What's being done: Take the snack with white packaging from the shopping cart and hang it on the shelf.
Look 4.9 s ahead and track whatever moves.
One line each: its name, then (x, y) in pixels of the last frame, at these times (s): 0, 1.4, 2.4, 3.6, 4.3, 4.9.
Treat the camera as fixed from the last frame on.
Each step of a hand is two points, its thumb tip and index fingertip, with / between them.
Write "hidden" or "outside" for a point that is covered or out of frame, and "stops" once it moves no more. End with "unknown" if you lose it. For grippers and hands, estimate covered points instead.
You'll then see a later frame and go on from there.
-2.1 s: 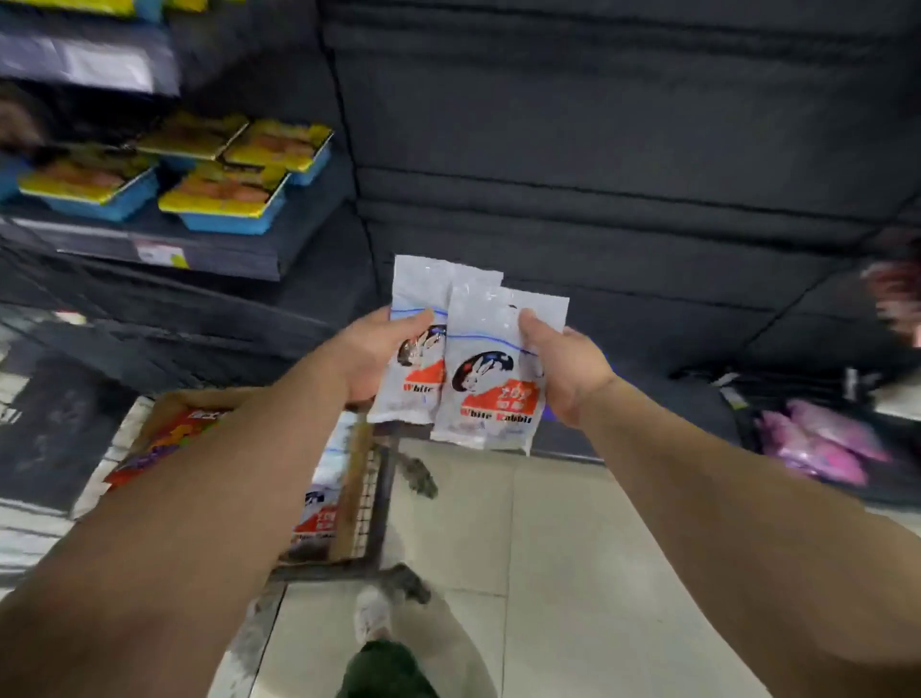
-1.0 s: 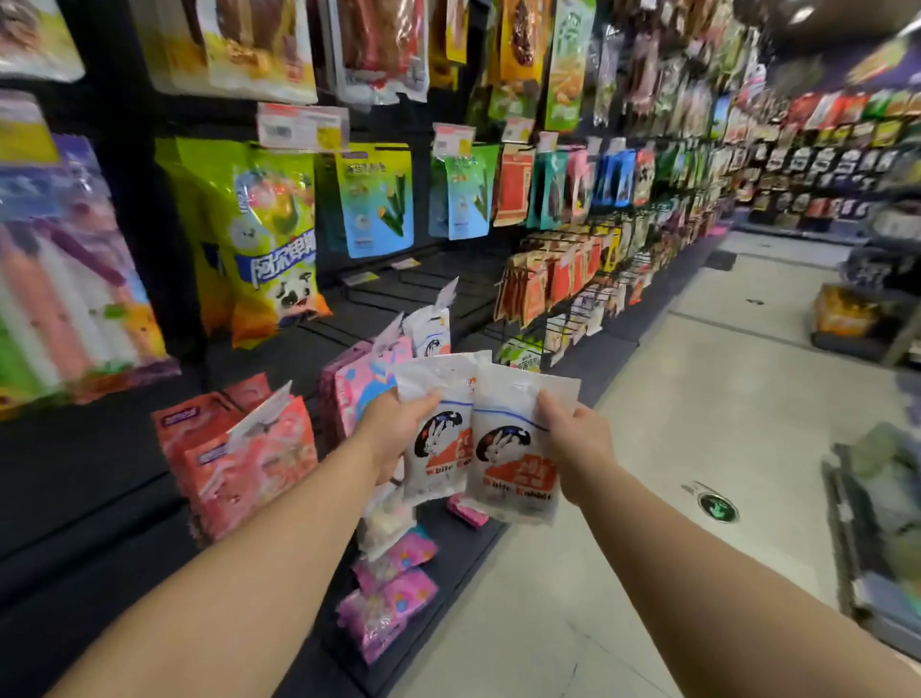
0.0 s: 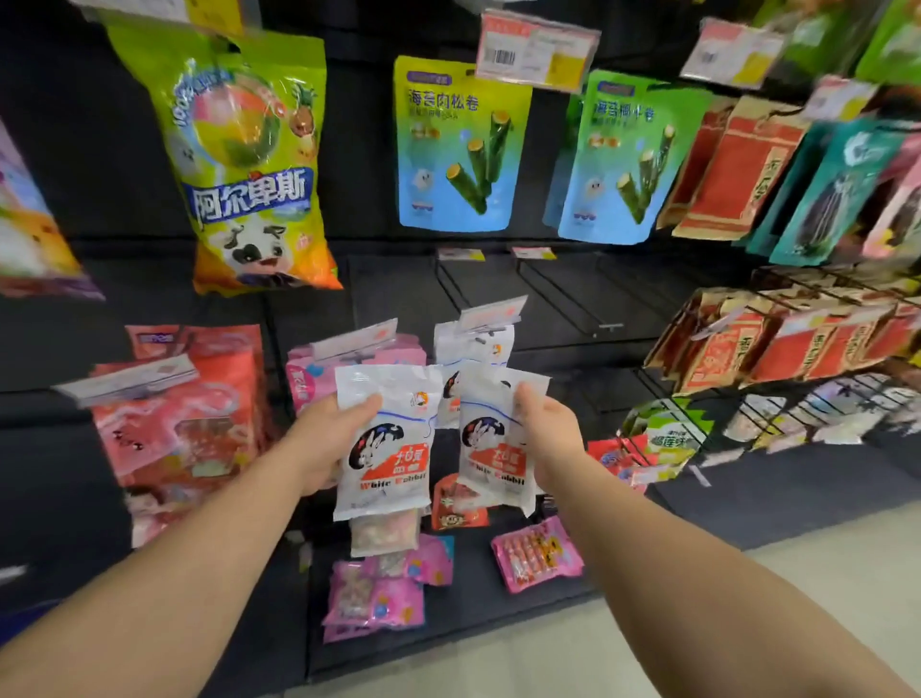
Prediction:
white White Rabbit candy bag: (387, 440) (524, 398) (524, 373) hidden hidden hidden
white White Rabbit candy bag: (498, 436) (504, 363) hidden hidden hidden hidden
left hand: (382, 397)/(390, 401) (471, 380)/(466, 384) (453, 351)/(446, 368) outside unknown
right hand: (521, 391)/(507, 414) (499, 349)/(484, 365) (483, 336)/(486, 344) outside unknown

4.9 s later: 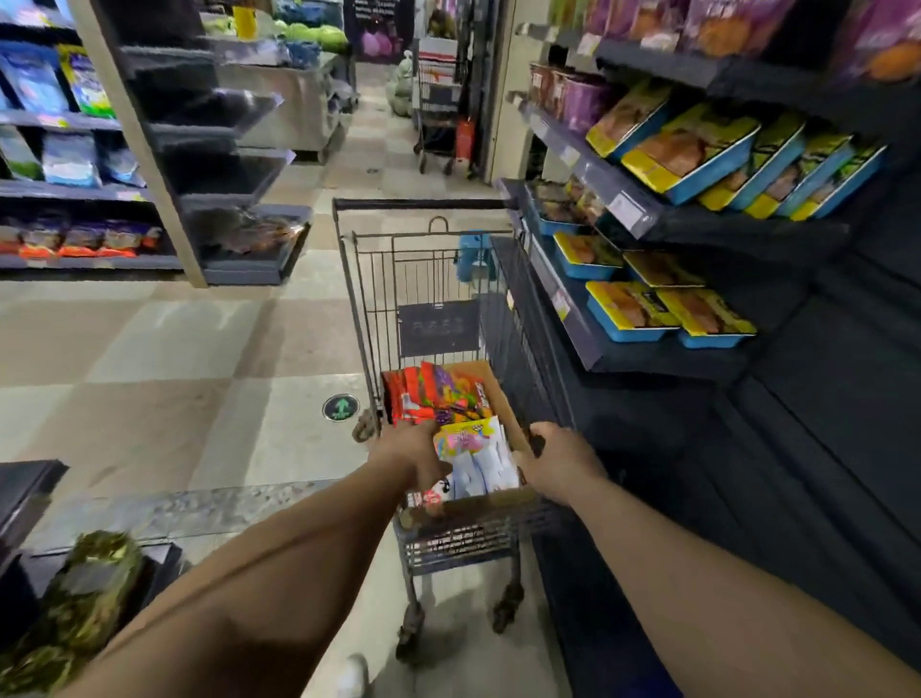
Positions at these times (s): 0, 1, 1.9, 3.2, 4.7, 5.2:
white White Rabbit candy bag: (458, 482) (458, 482) (463, 489) outside hidden hidden
white White Rabbit candy bag: hidden (488, 455) (442, 466) outside hidden hidden
left hand: (456, 465)/(438, 432) (444, 480)/(436, 473) (457, 453)/(454, 458) outside unknown
right hand: (509, 451)/(526, 432) (473, 472)/(490, 482) (487, 474)/(482, 485) unknown

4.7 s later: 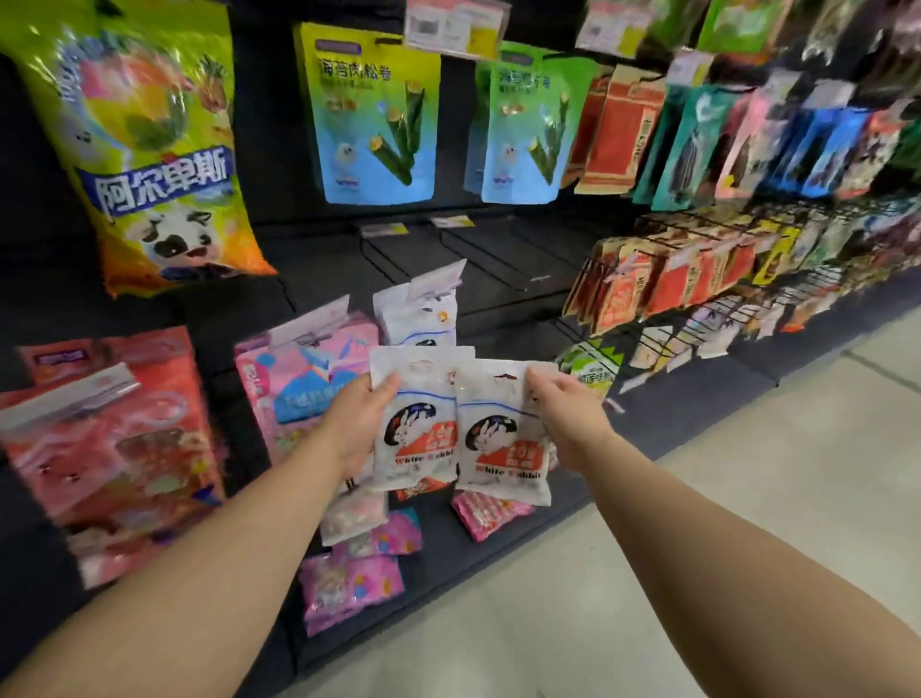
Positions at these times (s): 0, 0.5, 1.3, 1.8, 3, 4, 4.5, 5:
white White Rabbit candy bag: (505, 430) (450, 384) (429, 357) (428, 349) hidden hidden hidden hidden
white White Rabbit candy bag: (419, 416) (363, 420) (386, 426) (399, 410) (416, 351) hidden hidden hidden
left hand: (399, 375)/(415, 377) (343, 383)/(357, 386) (367, 392)/(370, 390) (383, 376)/(386, 377) (407, 401)/(394, 412) unknown
right hand: (531, 367)/(524, 393) (454, 335)/(452, 351) (434, 303)/(427, 316) (441, 300)/(450, 309) (432, 406)/(451, 407) unknown

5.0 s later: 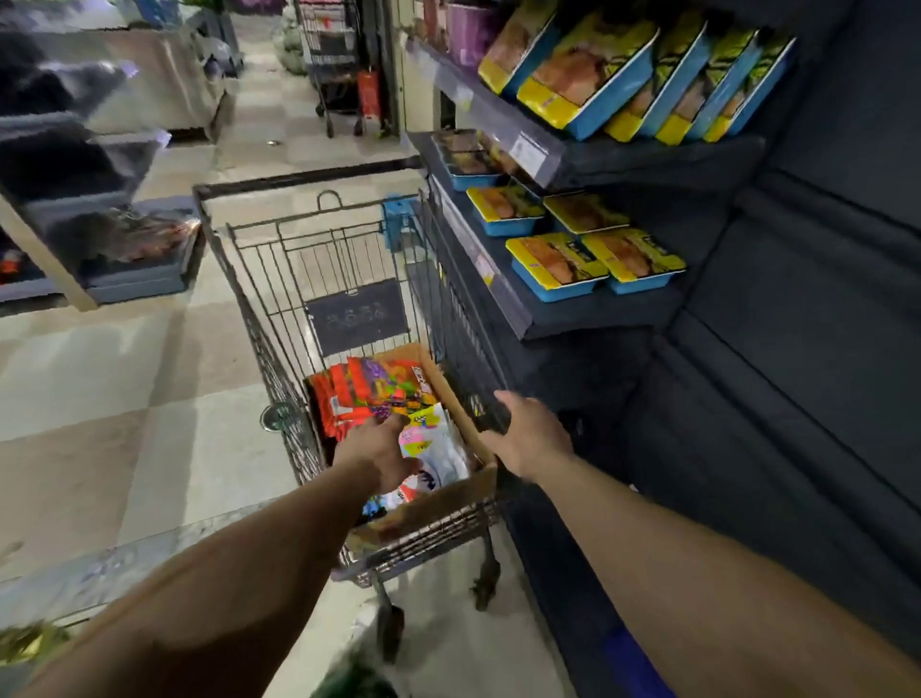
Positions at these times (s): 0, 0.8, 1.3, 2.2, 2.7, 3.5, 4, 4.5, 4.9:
white White Rabbit candy bag: (429, 472) (429, 472) (412, 462) (424, 505) (414, 504) (512, 537) hidden hidden hidden
white White Rabbit candy bag: hidden hidden (423, 417) (436, 448) (400, 463) (496, 460) hidden hidden hidden
left hand: (421, 461)/(402, 418) (436, 469)/(428, 467) (418, 427)/(408, 444) (412, 450)/(419, 447) (417, 454)/(410, 442) (509, 452)/(513, 460) unknown
right hand: (479, 430)/(496, 390) (446, 465)/(467, 462) (425, 434)/(436, 446) (453, 473)/(449, 488) (440, 474)/(438, 487) (548, 520)/(543, 527) unknown

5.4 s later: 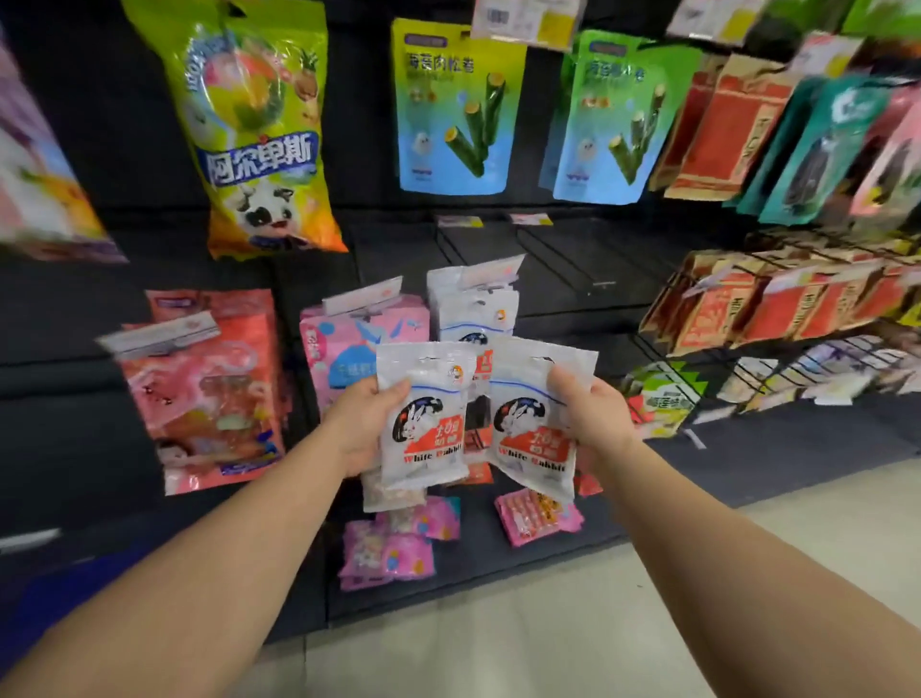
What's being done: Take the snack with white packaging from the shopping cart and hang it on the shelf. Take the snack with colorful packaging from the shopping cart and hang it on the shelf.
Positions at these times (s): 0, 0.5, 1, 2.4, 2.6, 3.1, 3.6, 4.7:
white White Rabbit candy bag: (537, 419) (484, 363) (486, 349) hidden hidden hidden hidden hidden
white White Rabbit candy bag: (424, 413) (417, 393) (444, 394) (492, 339) (490, 344) (483, 334) (448, 367) (448, 367)
left hand: (410, 389)/(421, 389) (399, 367)/(408, 373) (421, 371)/(426, 375) (465, 312)/(466, 321) (460, 312)/(460, 322) (454, 400)/(420, 393) (117, 592)/(27, 601) unknown
right hand: (549, 372)/(539, 381) (489, 320)/(487, 331) (490, 299)/(486, 324) (484, 303)/(483, 305) (484, 301)/(485, 307) (471, 395)/(491, 400) (111, 592)/(87, 528) unknown

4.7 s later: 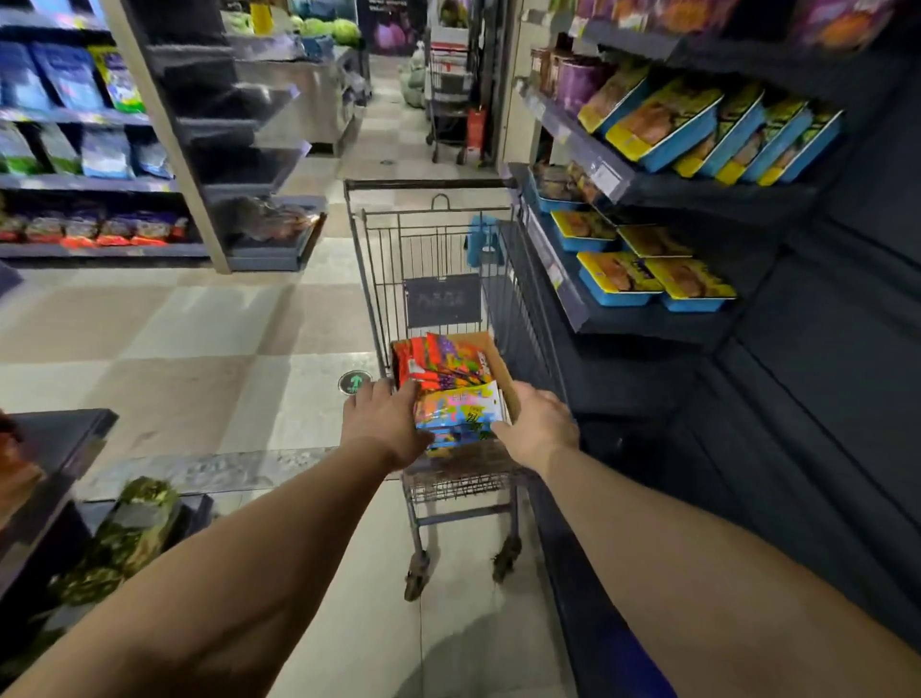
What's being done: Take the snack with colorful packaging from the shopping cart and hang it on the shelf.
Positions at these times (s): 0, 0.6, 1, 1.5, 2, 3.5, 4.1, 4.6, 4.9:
colorful gummy worm bag: (458, 413) (458, 413) (458, 413) (462, 419) (457, 427) (609, 641) hidden hidden hidden
left hand: (436, 436)/(414, 384) (465, 373)/(470, 350) (448, 390)/(452, 378) (468, 403)/(461, 396) (480, 403)/(472, 413) (675, 513)/(708, 585) unknown
right hand: (490, 421)/(510, 385) (513, 365)/(537, 356) (477, 395)/(500, 403) (473, 416)/(498, 442) (481, 420)/(487, 441) outside unknown

